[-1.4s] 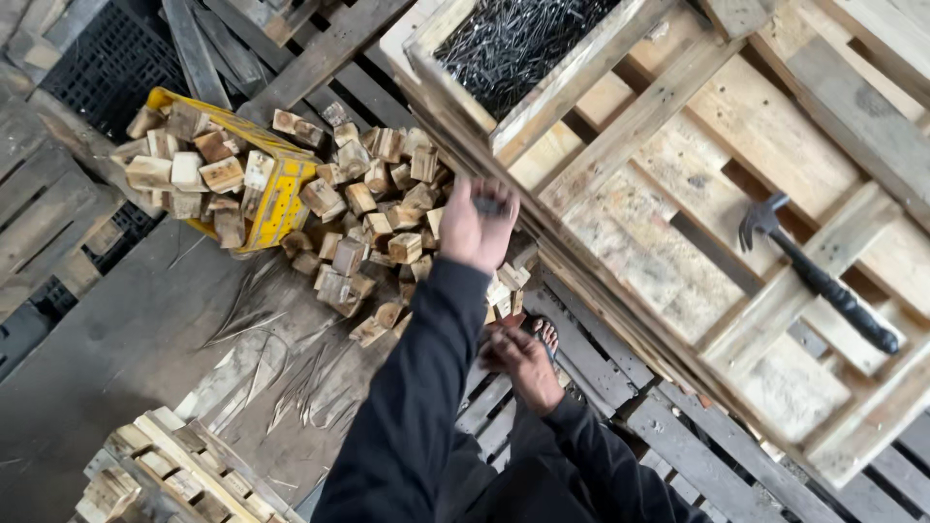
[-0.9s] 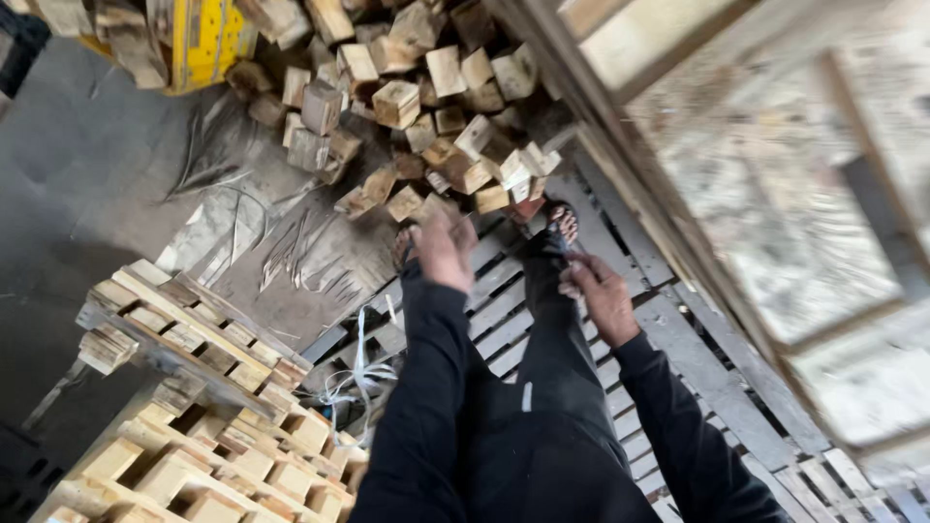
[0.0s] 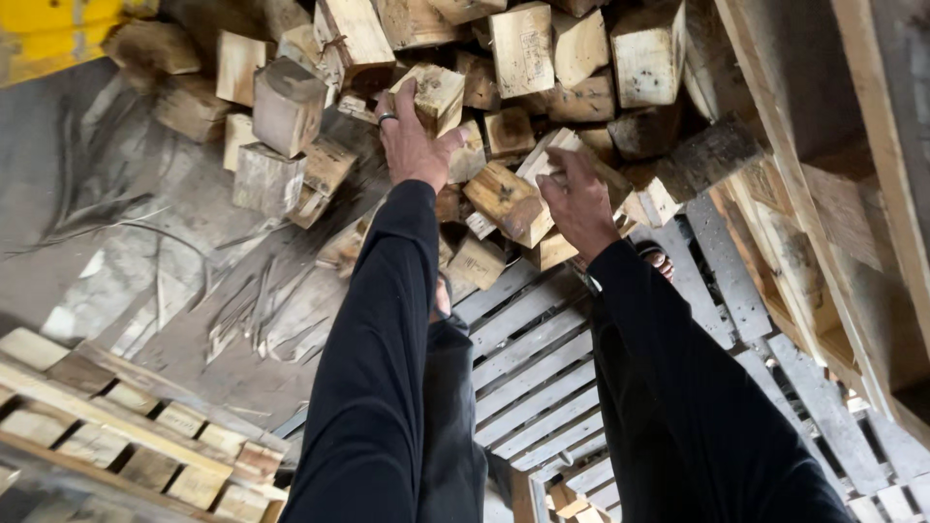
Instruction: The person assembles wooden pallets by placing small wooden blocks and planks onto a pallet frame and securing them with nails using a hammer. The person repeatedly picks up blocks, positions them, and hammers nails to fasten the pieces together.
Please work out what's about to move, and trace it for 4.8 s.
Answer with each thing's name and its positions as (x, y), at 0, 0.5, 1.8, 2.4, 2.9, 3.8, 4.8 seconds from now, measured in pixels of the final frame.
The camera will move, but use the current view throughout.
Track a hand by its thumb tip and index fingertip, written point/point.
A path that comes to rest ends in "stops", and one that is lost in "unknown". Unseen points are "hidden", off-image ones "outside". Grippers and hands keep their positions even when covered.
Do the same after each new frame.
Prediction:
pale wooden block with dark spot: (432, 97) (381, 205) (406, 112) stops
yellowish wooden block: (522, 48) (504, 68) (636, 260) (639, 259) (680, 255) (521, 293) (424, 382)
whitish wooden block with nail holes: (648, 54) (648, 54) (648, 54) (648, 54) (666, 64) (586, 302) (396, 445)
left hand: (473, 124)/(408, 59) (353, 226)/(384, 213) (493, 110)/(447, 58) (643, 88)/(600, 12) (675, 63)/(614, 9) (523, 268)/(521, 263) (383, 368)/(415, 330)
right hand: (528, 167)/(539, 133) (510, 98)/(478, 10) (692, 274)/(643, 245) (694, 281)/(643, 248) (743, 280)/(670, 247) (591, 364)/(629, 253) (577, 219)/(651, 175)

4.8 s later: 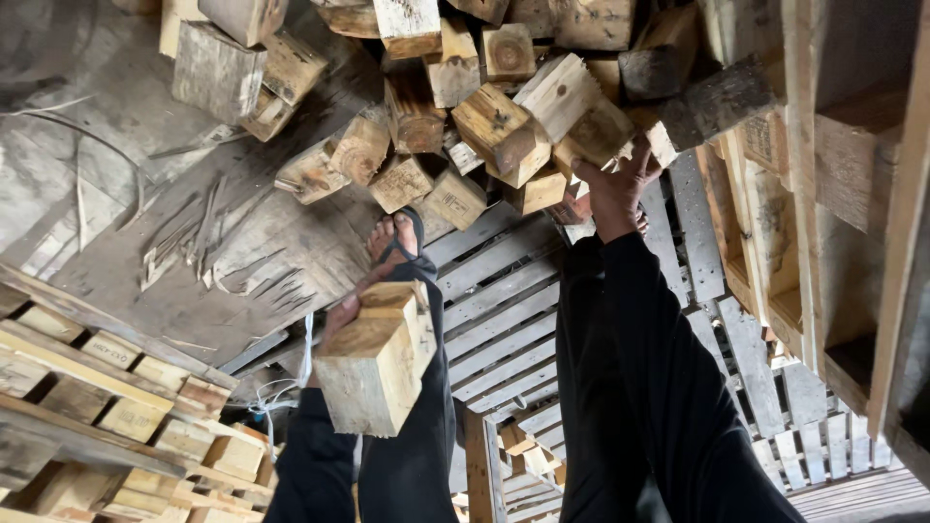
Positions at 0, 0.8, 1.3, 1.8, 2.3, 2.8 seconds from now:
yellowish wooden block: (400, 312) outside outside outside hidden hidden
whitish wooden block with nail holes: (366, 375) outside outside outside outside outside
brownish wooden block: (596, 138) outside outside outside stops
left hand: (356, 294)/(392, 259) outside outside unknown
right hand: (569, 159)/(648, 119) outside outside outside outside outside

